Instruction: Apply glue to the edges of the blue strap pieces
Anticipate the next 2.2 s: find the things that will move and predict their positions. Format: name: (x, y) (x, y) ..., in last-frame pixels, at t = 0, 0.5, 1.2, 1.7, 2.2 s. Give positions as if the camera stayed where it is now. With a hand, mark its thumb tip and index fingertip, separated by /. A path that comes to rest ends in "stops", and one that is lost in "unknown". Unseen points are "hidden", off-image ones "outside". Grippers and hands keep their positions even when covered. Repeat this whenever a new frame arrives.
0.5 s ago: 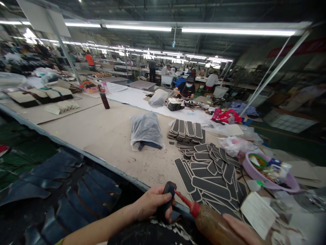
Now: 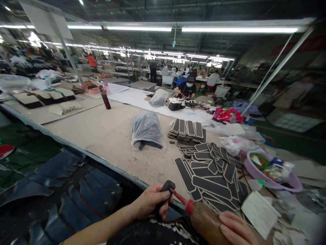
blue leather strap piece: (167, 191) (166, 190) (168, 191) (153, 180) (164, 186)
glue squeeze bottle with red nozzle: hidden (208, 214) (208, 214) (227, 217) (220, 220)
left hand: (171, 192)/(171, 202) (170, 190)/(170, 200) (174, 193)/(173, 202) (165, 187)/(175, 183) (165, 188)/(177, 182)

